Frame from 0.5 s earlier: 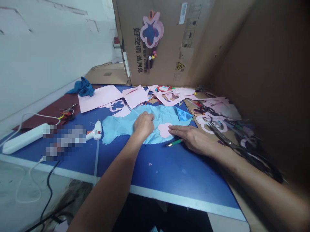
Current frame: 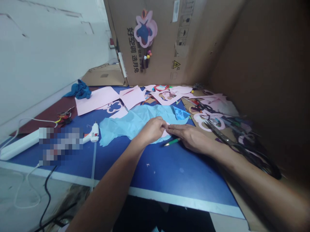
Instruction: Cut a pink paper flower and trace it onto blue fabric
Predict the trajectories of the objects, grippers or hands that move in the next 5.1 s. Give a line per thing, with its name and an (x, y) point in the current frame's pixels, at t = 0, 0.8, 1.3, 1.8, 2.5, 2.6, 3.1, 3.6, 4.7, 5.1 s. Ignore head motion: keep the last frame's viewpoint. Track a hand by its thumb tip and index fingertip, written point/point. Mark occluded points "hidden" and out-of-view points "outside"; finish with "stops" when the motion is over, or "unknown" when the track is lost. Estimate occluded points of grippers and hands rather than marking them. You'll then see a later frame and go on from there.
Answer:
green and clear pen: (173, 142) (190, 118) (190, 114) (188, 118) (181, 120) (181, 122) (172, 126) (172, 126) (176, 114) (179, 105)
right hand: (182, 135)/(164, 131) (191, 122)/(182, 119) (189, 118)/(187, 113) (188, 119)/(186, 115) (186, 117)/(183, 122) (185, 118)/(185, 123) (175, 127)/(181, 129) (177, 125)/(178, 129) (174, 116)/(180, 117) (170, 112)/(177, 115)

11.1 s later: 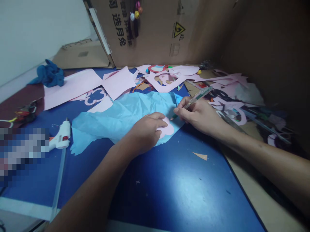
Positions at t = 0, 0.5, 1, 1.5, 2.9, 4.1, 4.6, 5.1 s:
green and clear pen: (190, 104) (190, 104) (190, 105) (190, 105) (191, 105) (190, 105) (198, 97) (207, 113)
right hand: (173, 109)/(180, 115) (174, 110)/(180, 117) (174, 111)/(180, 117) (174, 112)/(179, 117) (175, 112)/(181, 117) (175, 112)/(180, 117) (179, 105)/(184, 111) (182, 115)/(188, 122)

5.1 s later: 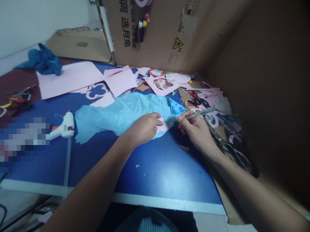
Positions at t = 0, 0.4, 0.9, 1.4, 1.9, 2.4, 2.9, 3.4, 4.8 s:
green and clear pen: (193, 117) (190, 118) (187, 120) (189, 119) (187, 119) (187, 122) (182, 124) (181, 124) (186, 122)
right hand: (176, 117)/(179, 122) (176, 117)/(178, 124) (175, 120)/(177, 125) (176, 119)/(177, 126) (175, 119)/(176, 125) (172, 122)/(174, 129) (168, 125)/(170, 135) (167, 126)/(168, 132) (171, 123)/(173, 131)

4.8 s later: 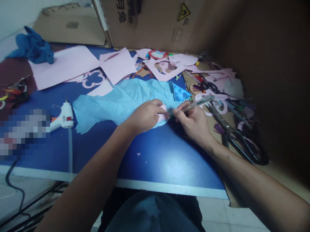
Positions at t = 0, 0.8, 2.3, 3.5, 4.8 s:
right hand: (173, 110)/(176, 118) (173, 110)/(175, 117) (177, 108)/(179, 114) stops

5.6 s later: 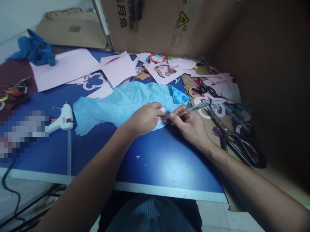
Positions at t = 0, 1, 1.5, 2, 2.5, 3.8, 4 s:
green and clear pen: (186, 112) (184, 113) (183, 113) (186, 112) (193, 108) (187, 111) (187, 111)
right hand: (170, 114)/(172, 122) (168, 115)/(170, 122) (168, 116)/(170, 123) (171, 114)/(173, 120) (177, 107)/(179, 115) (172, 114)/(174, 120) (172, 114)/(174, 121)

